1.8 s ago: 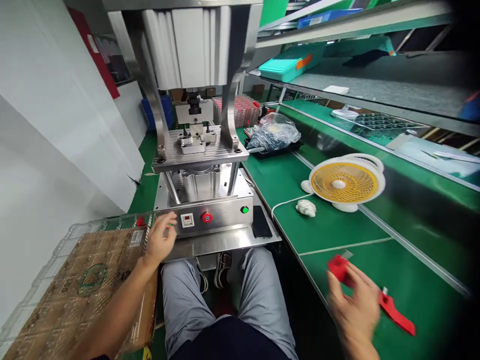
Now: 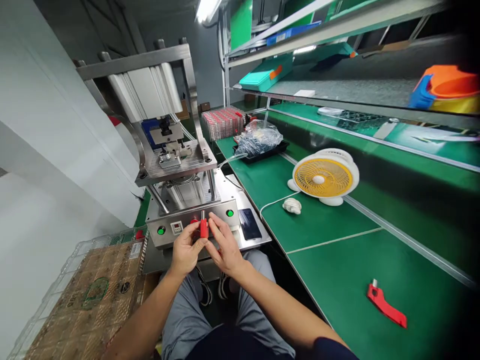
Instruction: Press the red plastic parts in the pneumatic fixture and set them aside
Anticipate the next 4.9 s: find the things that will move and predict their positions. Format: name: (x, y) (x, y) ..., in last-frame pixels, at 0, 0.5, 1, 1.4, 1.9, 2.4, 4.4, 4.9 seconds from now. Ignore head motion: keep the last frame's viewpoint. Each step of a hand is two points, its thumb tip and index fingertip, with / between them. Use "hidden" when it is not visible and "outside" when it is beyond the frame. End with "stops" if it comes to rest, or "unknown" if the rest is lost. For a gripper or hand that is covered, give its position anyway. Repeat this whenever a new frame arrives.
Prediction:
red plastic part with metal tip: (204, 229) (167, 160) (171, 156) (174, 154) (171, 158) (171, 158) hidden hidden
left hand: (205, 238)/(200, 224) (167, 161)/(169, 158) (173, 157)/(173, 156) (174, 157)/(176, 161) (146, 222)/(135, 213) (160, 235)/(158, 230) (180, 162)/(182, 159) (182, 162)/(180, 162)
right hand: (209, 241)/(211, 221) (216, 246)/(213, 228) (216, 251)/(210, 234) (211, 268)/(205, 249) (236, 222)/(239, 214) (232, 213)/(235, 207) unknown

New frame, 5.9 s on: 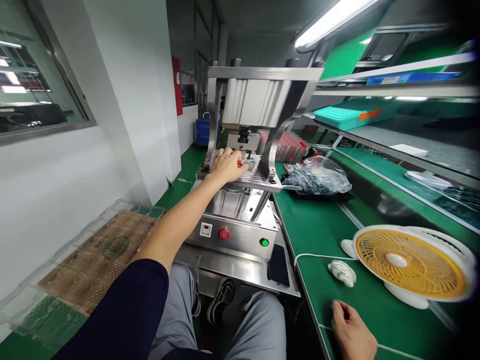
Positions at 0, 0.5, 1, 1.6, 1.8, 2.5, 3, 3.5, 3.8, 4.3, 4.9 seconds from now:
red plastic part with metal tip: (239, 163) hidden hidden (240, 162) hidden hidden hidden (235, 161) (235, 161) (234, 160) (230, 157)
left hand: (245, 166)/(239, 162) (251, 167)/(241, 157) (249, 167)/(242, 159) (246, 165)/(239, 162) (245, 164)/(243, 162) (243, 164)/(247, 160) (244, 164)/(248, 160) (237, 166)/(237, 163) (236, 164)/(237, 163) (233, 162)/(235, 162) (236, 161)/(236, 152)
right hand: (335, 301)/(332, 305) (336, 302)/(333, 306) (337, 303)/(334, 305) (336, 302)/(333, 302) (335, 301)/(332, 301) (337, 303)/(333, 302) (337, 306)/(334, 305) (327, 262)/(322, 267) (259, 180)/(257, 185) (236, 154)/(236, 159) (230, 142)/(236, 156)

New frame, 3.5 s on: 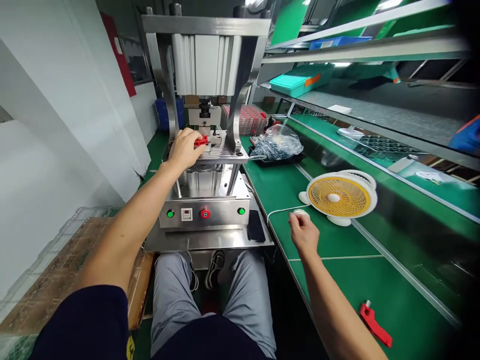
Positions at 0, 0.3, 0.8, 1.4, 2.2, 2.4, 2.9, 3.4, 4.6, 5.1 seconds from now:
red plastic part with metal tip: (201, 141) (201, 141) (200, 139) (195, 137) (191, 139) (193, 139) (195, 139) (196, 151) (163, 206) (151, 222)
left hand: (204, 146)/(203, 142) (202, 143)/(203, 142) (199, 142)/(200, 141) (201, 140)/(199, 130) (201, 143)/(198, 127) (202, 142)/(200, 134) (202, 141)/(199, 135) (206, 146)/(203, 135) (164, 219)/(164, 211) (161, 229)/(158, 221)
right hand: (290, 214)/(287, 219) (226, 156)/(225, 161) (201, 133)/(202, 138) (191, 120)/(201, 135) (195, 121)/(200, 135) (196, 124)/(202, 135) (195, 123)/(203, 137) (196, 127)/(210, 143) (161, 204)/(163, 201) (157, 221)/(161, 219)

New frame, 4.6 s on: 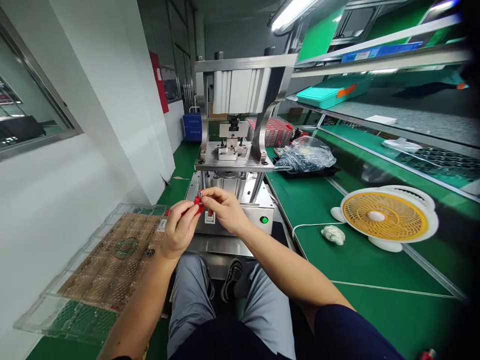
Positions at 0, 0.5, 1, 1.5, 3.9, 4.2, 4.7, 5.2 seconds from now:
red plastic part with metal tip: (198, 202) (189, 214) (180, 237) (158, 213) hidden (160, 210) stops
red plastic part with metal tip: (426, 356) hidden hidden hidden (400, 333) (280, 252) (241, 224) (220, 152)
left hand: (196, 214)/(200, 205) (192, 223)/(192, 215) (176, 241)/(179, 231) (158, 216)/(161, 209) unknown
right hand: (200, 198)/(199, 197) (191, 214)/(193, 214) (214, 233)/(218, 240) (252, 280)/(255, 294) (392, 335)/(394, 327) (287, 264)/(288, 253) (252, 252)/(251, 237) (327, 267)/(321, 269)

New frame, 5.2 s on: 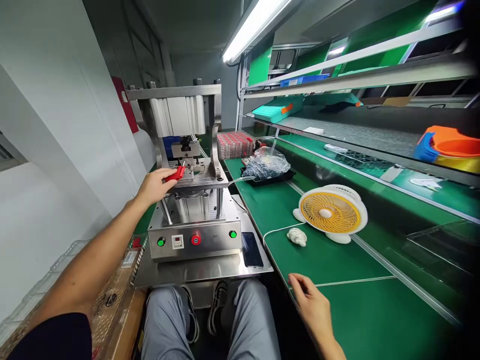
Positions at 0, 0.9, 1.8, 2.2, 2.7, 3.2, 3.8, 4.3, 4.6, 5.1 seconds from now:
red plastic part with metal tip: (175, 175) (179, 172) (183, 168) stops
left hand: (175, 180)/(177, 171) (180, 175)/(181, 171) (186, 172)/(184, 169) (159, 178)/(154, 167) (162, 242)/(156, 236) (158, 238)/(149, 231) (181, 175)/(182, 174) (192, 172)/(188, 170) stops
right hand: (290, 277)/(288, 279) (321, 293)/(321, 293) (319, 292)/(319, 294) (308, 286)/(308, 286) (235, 235)/(240, 229) (238, 235)/(241, 231) (304, 266)/(302, 267) stops

